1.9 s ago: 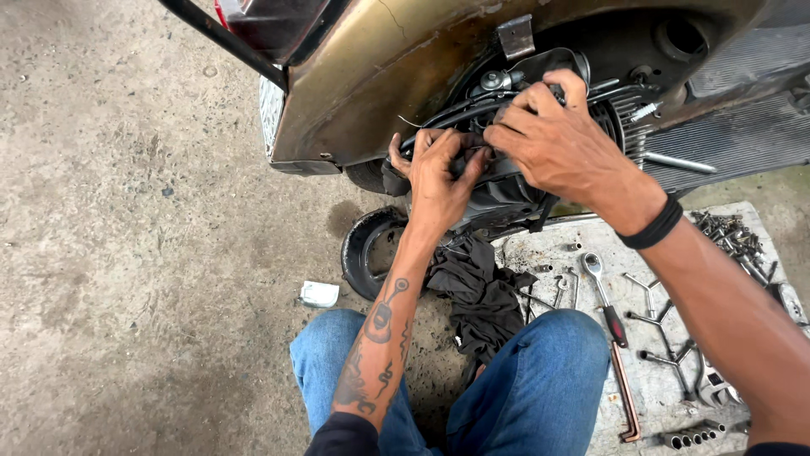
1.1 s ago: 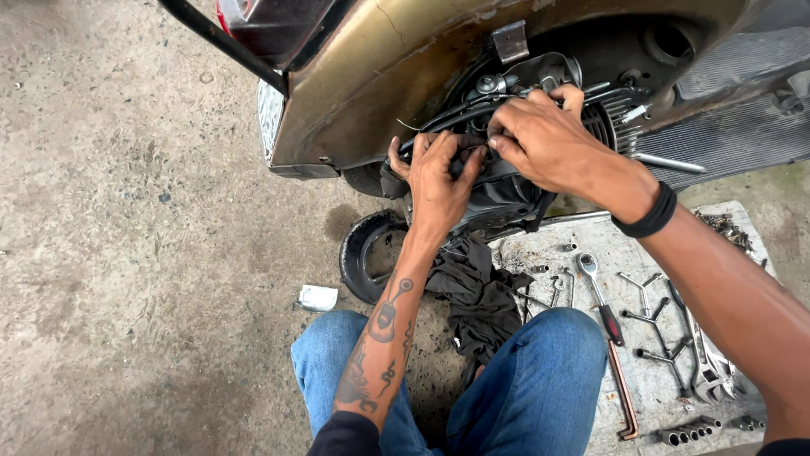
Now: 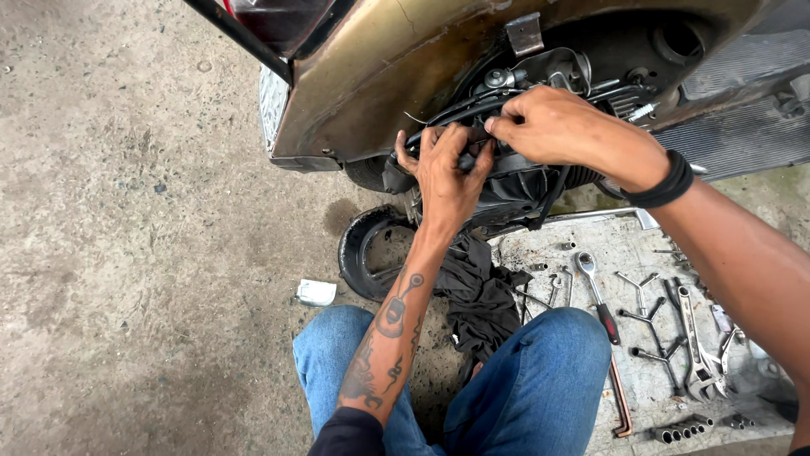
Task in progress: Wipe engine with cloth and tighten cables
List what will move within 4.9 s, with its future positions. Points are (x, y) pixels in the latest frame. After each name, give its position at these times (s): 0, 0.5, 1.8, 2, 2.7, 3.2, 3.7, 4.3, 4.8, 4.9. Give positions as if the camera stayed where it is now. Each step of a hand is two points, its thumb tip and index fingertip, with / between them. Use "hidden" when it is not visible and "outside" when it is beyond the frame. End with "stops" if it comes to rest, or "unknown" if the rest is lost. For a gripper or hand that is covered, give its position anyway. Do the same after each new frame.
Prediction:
thin black electrical wire: (485, 134) (482, 139) (489, 131) (489, 134) (495, 131) (492, 129) (495, 128) (476, 144) (473, 147) (471, 150)
left hand: (490, 144)/(477, 153) (487, 149)/(481, 155) (489, 141)/(482, 146) (488, 141)/(484, 143) (491, 137)/(488, 135) (474, 127)/(484, 116) (470, 128)/(472, 121) (476, 149)/(477, 148) (467, 160)/(471, 156) (467, 159)/(472, 155)
right hand: (488, 122)/(526, 148) (508, 134)/(505, 137) (502, 123)/(520, 116) (498, 130)/(509, 133) (502, 136)/(510, 125) (507, 146)/(510, 137) (520, 129)/(519, 117) (488, 148)/(488, 145) (487, 158)/(487, 151) (484, 156)/(487, 156)

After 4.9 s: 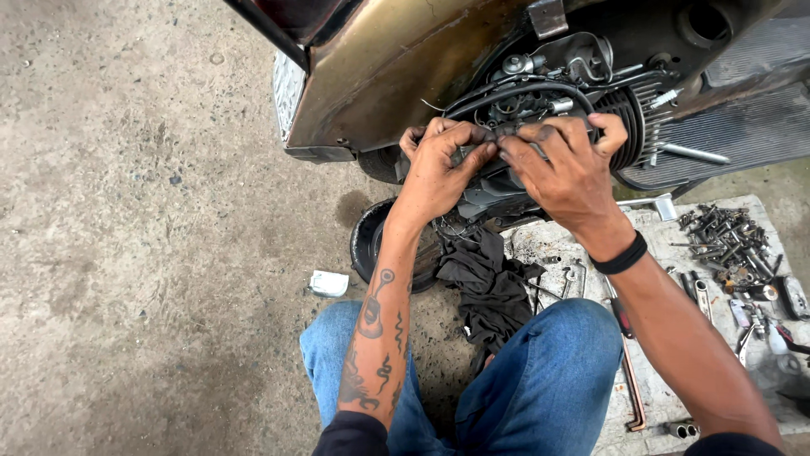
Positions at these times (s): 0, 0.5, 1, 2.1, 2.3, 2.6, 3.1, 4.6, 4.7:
thin black electrical wire: (494, 138) (493, 167) (502, 165) (504, 154) (503, 156) (506, 169) stops
left hand: (490, 146)/(496, 143) (495, 159)/(502, 160) (502, 161)/(507, 160) (506, 153)/(506, 158) (505, 155)/(502, 162) (510, 157)/(511, 163) (505, 159)/(503, 165) stops
right hand: (506, 144)/(509, 144) (499, 178)/(492, 185) (503, 174)/(507, 181) (505, 173)/(516, 152) (506, 167)/(506, 158) (505, 172)/(504, 184) (500, 174)/(504, 161) (503, 173)/(505, 166) (499, 173)/(504, 176)

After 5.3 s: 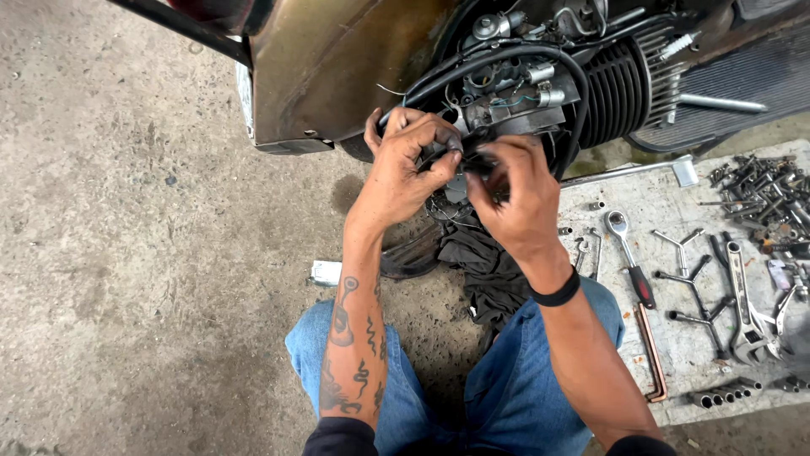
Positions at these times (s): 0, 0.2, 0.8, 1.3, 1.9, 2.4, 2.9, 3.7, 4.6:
thin black electrical wire: (464, 151) (463, 155) (465, 155) (468, 154) (445, 125) (493, 115) (496, 104) (517, 108) (510, 108)
left hand: (460, 152)/(457, 156) (459, 151)/(459, 157) (460, 154)/(462, 157) (464, 150)/(467, 155) (446, 133)/(456, 118) (487, 128)/(492, 113) (471, 111)/(484, 98) (514, 113)/(512, 106) (499, 110)/(490, 116)
right hand: (473, 168)/(484, 144) (470, 161)/(473, 156) (471, 162)/(476, 149) (470, 168)/(476, 155) (538, 241)/(525, 236) (499, 119)/(512, 104) (515, 109)/(519, 100) (525, 105)/(523, 103) (522, 109)/(522, 104)

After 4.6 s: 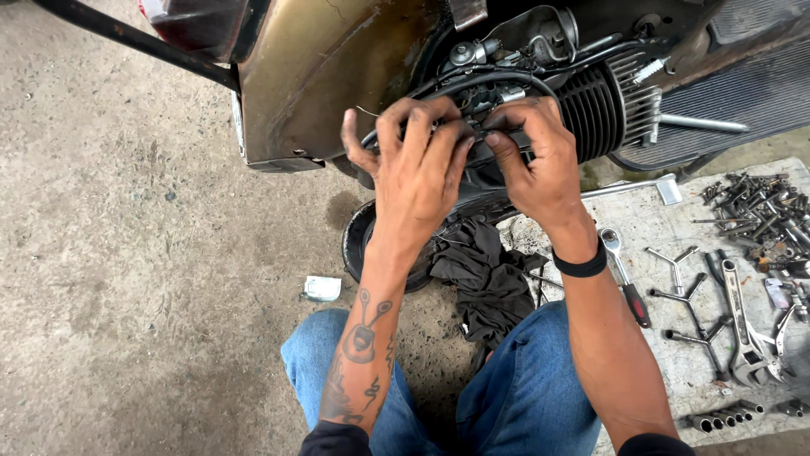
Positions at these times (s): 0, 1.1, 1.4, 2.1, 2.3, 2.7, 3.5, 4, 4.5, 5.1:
left hand: (467, 134)/(459, 140) (471, 157)/(464, 157) (456, 143)/(445, 175) (469, 160)/(462, 147) (460, 142)/(464, 162) (465, 142)/(478, 156) (461, 145)/(485, 165) (470, 158)/(462, 157) (468, 152)/(481, 162) (455, 139)/(451, 109)

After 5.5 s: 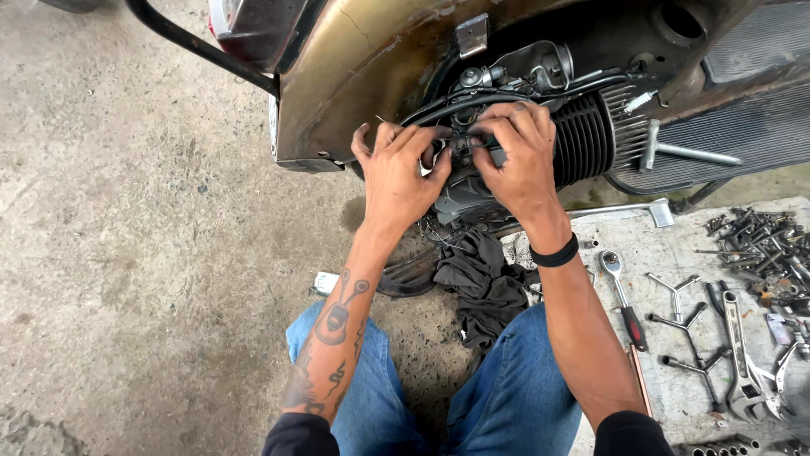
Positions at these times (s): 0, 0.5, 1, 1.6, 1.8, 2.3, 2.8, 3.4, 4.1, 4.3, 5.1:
thin black electrical wire: (461, 136) (470, 135) (465, 133) (468, 138) (469, 134) (467, 138) (468, 139) (470, 138) (472, 135) (472, 136) (479, 135)
left hand: (447, 151)/(447, 134) (460, 137)/(463, 126) (453, 141)/(452, 118) (454, 143)/(455, 147) (453, 131)/(449, 155) (453, 138)/(449, 141) (453, 145)/(452, 137) (458, 142)/(456, 140) (458, 139)/(461, 137) (459, 139)/(461, 138) (463, 133)/(456, 131)

